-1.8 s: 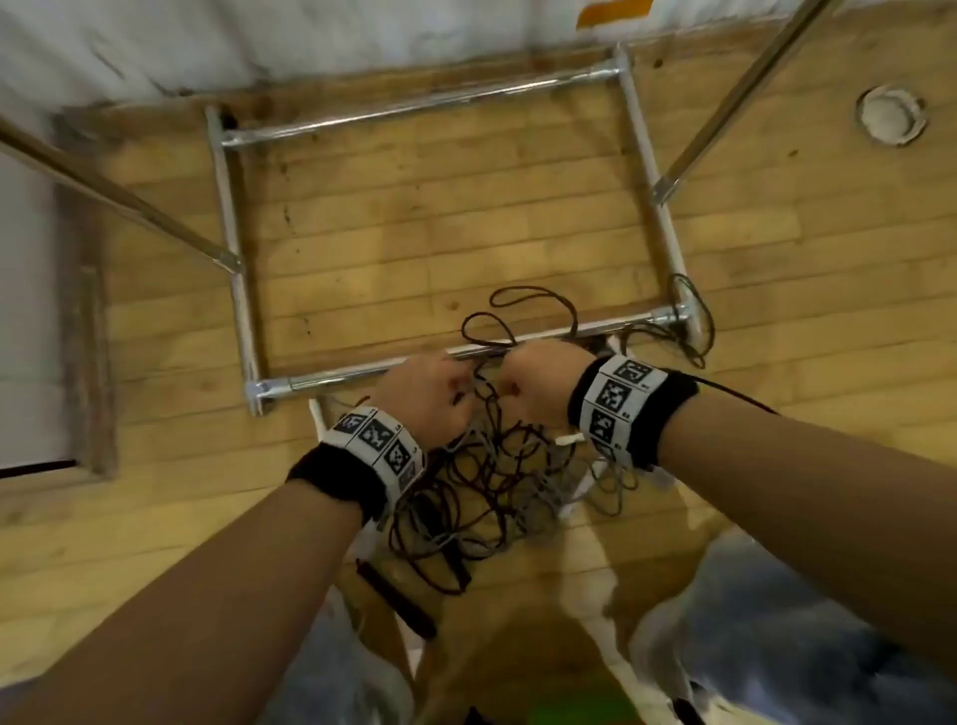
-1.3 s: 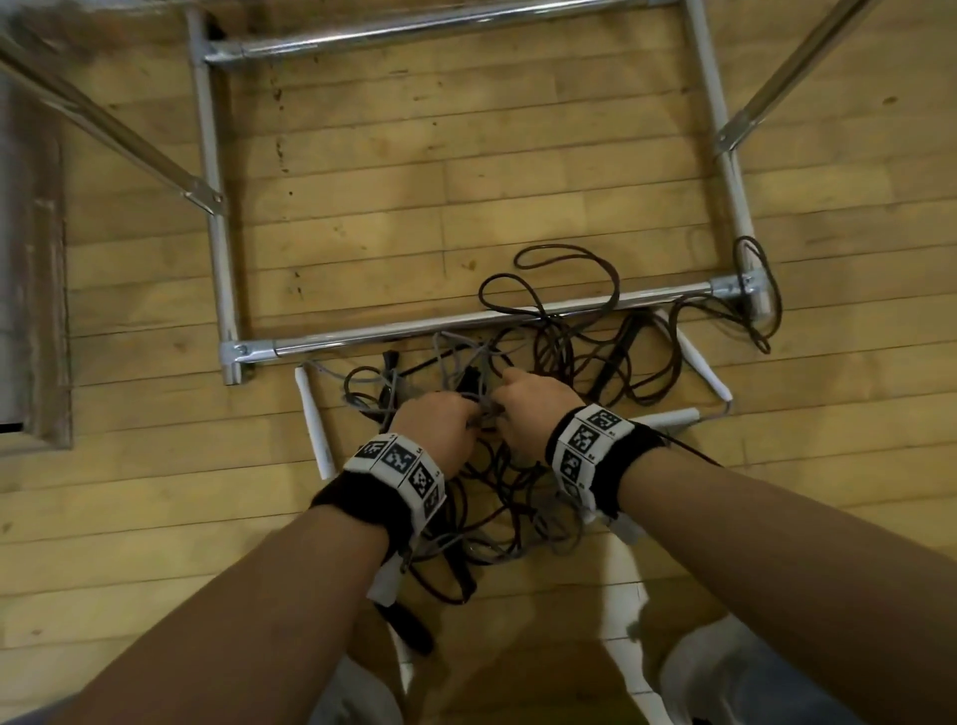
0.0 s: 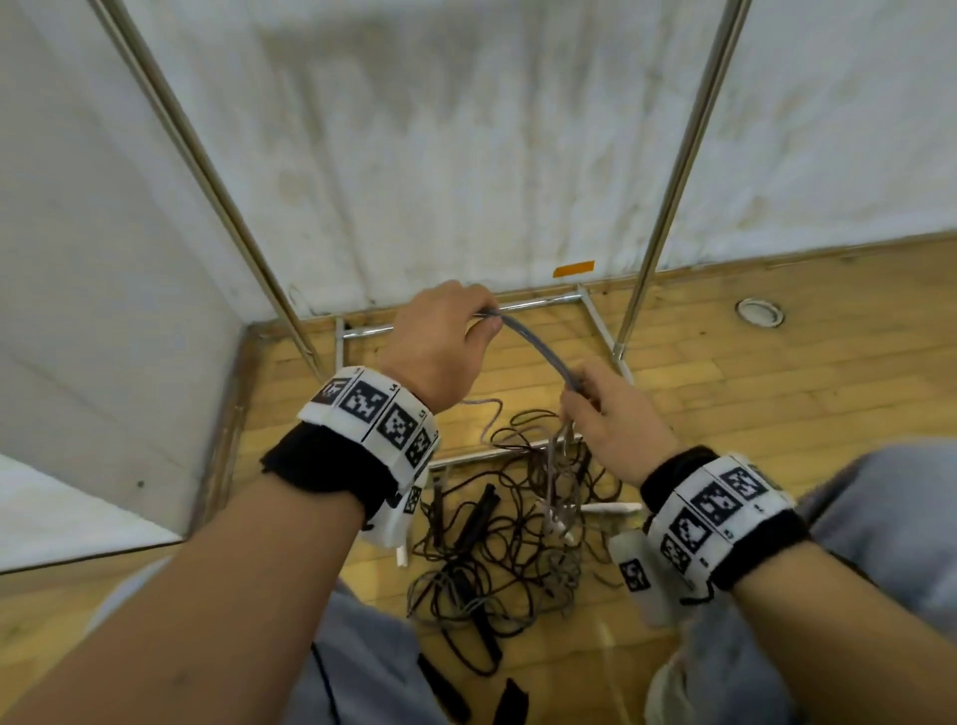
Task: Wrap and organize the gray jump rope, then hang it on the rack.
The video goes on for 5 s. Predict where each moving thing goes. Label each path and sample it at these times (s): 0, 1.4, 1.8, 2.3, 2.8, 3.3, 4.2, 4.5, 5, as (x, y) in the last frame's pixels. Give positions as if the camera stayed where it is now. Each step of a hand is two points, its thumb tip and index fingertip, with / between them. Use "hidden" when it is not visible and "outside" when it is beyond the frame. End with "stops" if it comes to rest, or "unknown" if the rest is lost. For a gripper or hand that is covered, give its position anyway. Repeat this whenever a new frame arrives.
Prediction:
gray jump rope with white handles: (541, 347) (539, 268) (535, 288) (492, 334) (485, 320) (498, 314) (505, 262) (498, 300) (480, 252)
left hand: (493, 309)/(494, 308) (507, 306)/(510, 331) (493, 363)/(493, 357) (475, 287)/(488, 304) (460, 276)/(477, 300) (448, 268)/(469, 282) (446, 345)/(445, 363) (494, 342)/(480, 339) (435, 312)/(445, 358)
right hand: (559, 392)/(560, 398) (584, 198)/(585, 214) (604, 199)/(596, 216) (490, 315)/(490, 338) (512, 318)/(525, 342) (568, 328)/(586, 346) (569, 205)/(559, 226) (519, 255)/(505, 264) (572, 199)/(552, 200)

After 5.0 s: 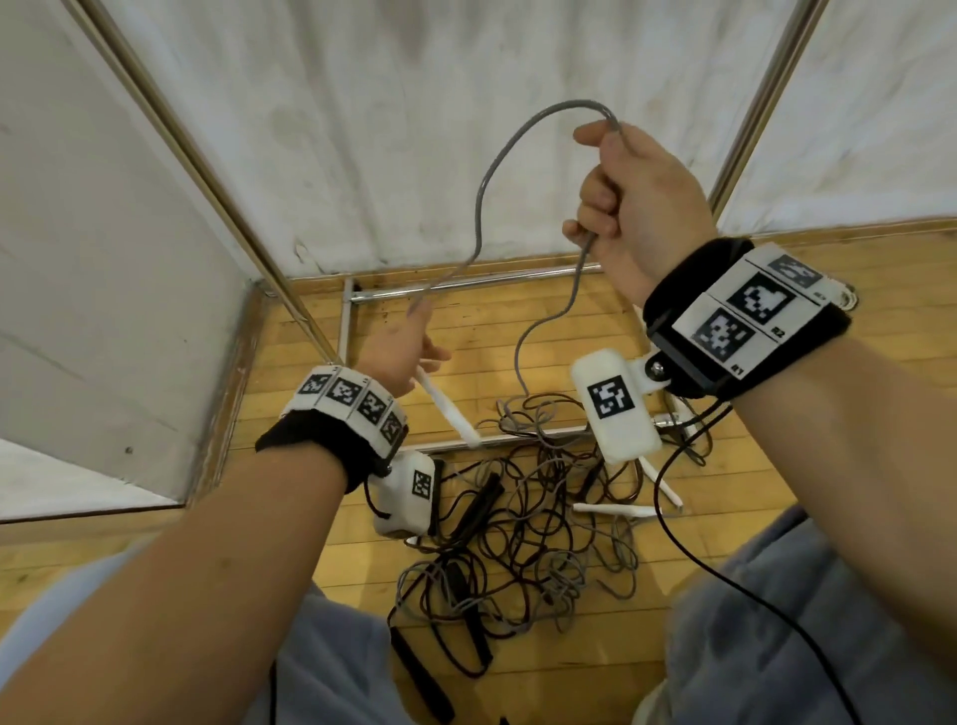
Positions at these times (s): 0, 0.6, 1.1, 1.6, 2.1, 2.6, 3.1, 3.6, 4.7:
gray jump rope with white handles: (480, 217) (507, 299) (421, 257) (523, 330) (468, 311) (415, 281) (512, 304) (521, 341) (437, 284)
left hand: (427, 289)/(439, 344) (515, 313)/(521, 344) (367, 217)/(405, 240) (542, 366)/(537, 366) (455, 237)/(470, 280) (335, 205)/(366, 231) (496, 231)/(500, 286) (480, 257)/(488, 304) (373, 213)/(393, 235)
right hand: (605, 148)/(575, 149) (586, 132)/(544, 144) (503, 400)/(505, 415) (536, 261)/(525, 279) (491, 405)/(481, 390) (513, 354)/(528, 370) (510, 288)/(534, 317) (497, 290)/(522, 311) (522, 384)/(550, 422)

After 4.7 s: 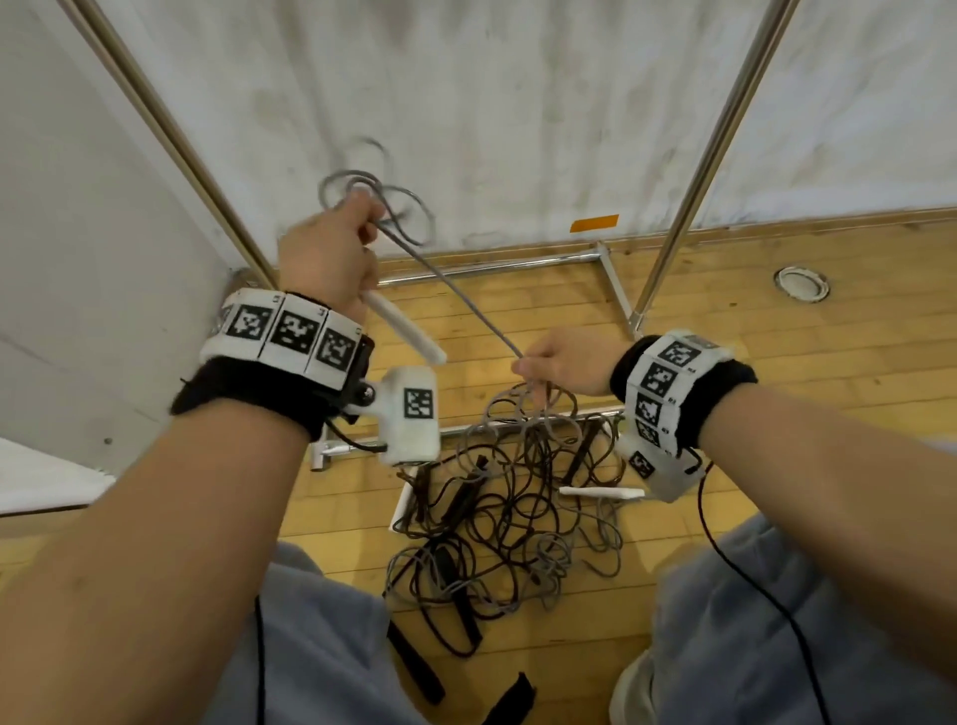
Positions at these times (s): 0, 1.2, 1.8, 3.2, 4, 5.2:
gray jump rope with white handles: (426, 265) (462, 295) (450, 275) (524, 326) (452, 302) (493, 294)
left hand: (362, 193)/(382, 215) (413, 225)/(423, 241) (411, 210)/(435, 244) (521, 324)/(522, 352) (433, 226)/(442, 261) (455, 244)/(466, 263)
right hand: (511, 365)/(538, 402) (509, 344)/(511, 360) (460, 281)/(456, 293) (518, 244)/(526, 281) (471, 353)/(468, 370) (497, 262)/(531, 238)

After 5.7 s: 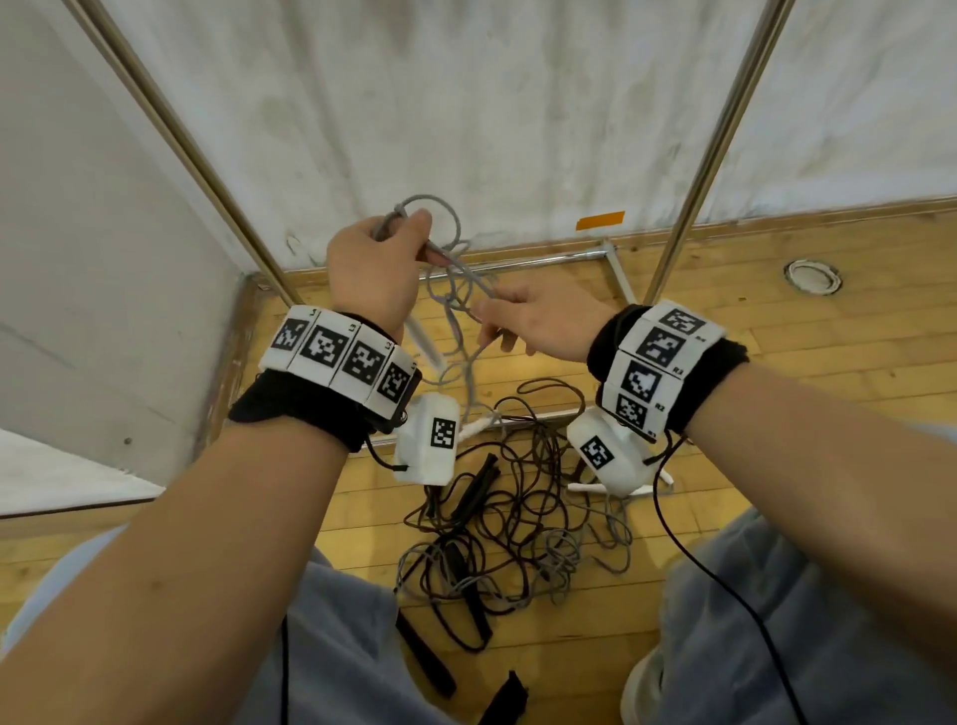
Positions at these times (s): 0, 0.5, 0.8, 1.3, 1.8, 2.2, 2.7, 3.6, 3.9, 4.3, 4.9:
gray jump rope with white handles: (453, 294) (519, 318) (524, 354) (468, 338) (525, 371) (482, 328) (494, 303) (487, 220) (480, 218) (441, 204) (394, 186)
left hand: (419, 211)/(428, 241) (531, 299)/(532, 335) (501, 308)/(514, 332) (478, 315)/(486, 294) (492, 348)/(505, 354) (496, 341)/(505, 332) (507, 311)/(511, 339) (475, 255)/(476, 275) (487, 260)/(481, 265) (452, 224)/(457, 231) (423, 204)/(431, 204)
right hand: (472, 305)/(487, 339) (558, 172)/(555, 193) (589, 165)/(583, 174) (495, 317)/(495, 332) (511, 295)/(550, 328) (496, 271)/(521, 316) (510, 232)/(554, 283) (552, 158)/(536, 223) (505, 262)/(502, 268) (482, 312)/(484, 319) (462, 332)/(470, 348)

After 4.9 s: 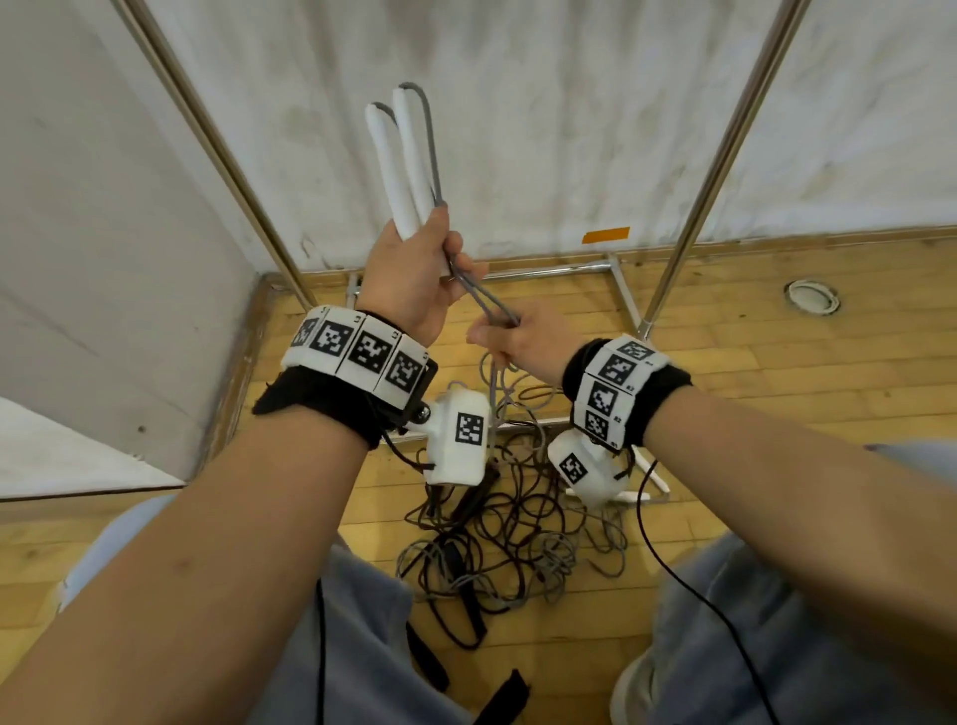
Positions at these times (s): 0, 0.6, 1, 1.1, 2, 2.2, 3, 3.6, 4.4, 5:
gray jump rope with white handles: (416, 194) (358, 204) (491, 288) (506, 307) (497, 234) (474, 231) (506, 284) (511, 345) (502, 244) (481, 258)
left hand: (441, 212)/(448, 212) (375, 224)/(370, 232) (508, 319)/(458, 335) (496, 343)/(466, 348) (490, 282)/(486, 255) (469, 270)/(465, 253) (476, 322)/(463, 296) (483, 366)/(473, 348) (502, 278)/(474, 256) (464, 289)/(453, 264)
right hand: (472, 332)/(478, 348) (491, 318)/(520, 341) (531, 265)/(551, 287) (525, 265)/(551, 289) (519, 270)/(529, 307) (494, 290)/(513, 335) (466, 319)/(483, 360) (513, 280)/(548, 303) (492, 276)/(526, 334) (509, 294)/(546, 329)

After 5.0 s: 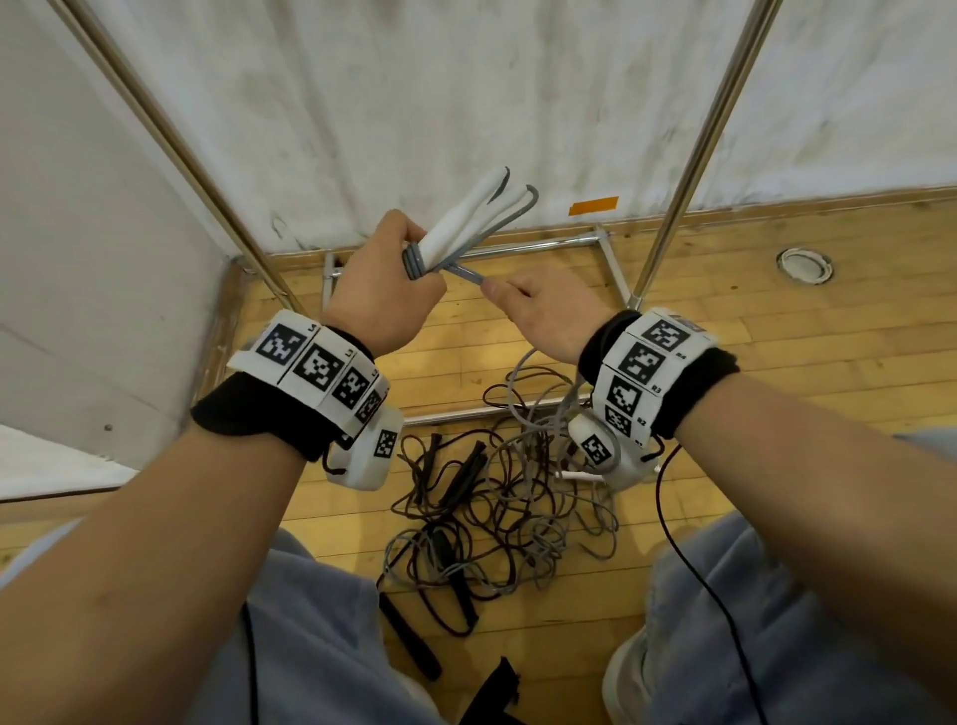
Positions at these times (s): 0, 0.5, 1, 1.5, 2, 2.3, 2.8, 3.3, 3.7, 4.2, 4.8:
gray jump rope with white handles: (452, 236) (487, 290) (448, 316) (513, 315) (510, 257) (483, 223) (497, 195) (428, 222) (453, 286) (503, 314) (486, 214)
left hand: (435, 270)/(422, 244) (464, 320)/(444, 302) (411, 336)/(405, 312) (480, 340)/(480, 318) (507, 303)/(484, 277) (487, 259)/(464, 233) (488, 234)/(451, 225) (424, 246)/(400, 222) (456, 309)/(432, 282) (490, 331)/(478, 329) (470, 232)/(449, 222)
right hand: (484, 275)/(525, 313) (449, 309)/(475, 347) (490, 327)/(508, 354) (531, 258)/(585, 292) (497, 287)/(543, 333) (494, 278)/(480, 311) (470, 267)/(476, 314) (464, 262)/(512, 295) (471, 256)/(474, 296) (528, 228)/(566, 256) (484, 253)/(502, 310)

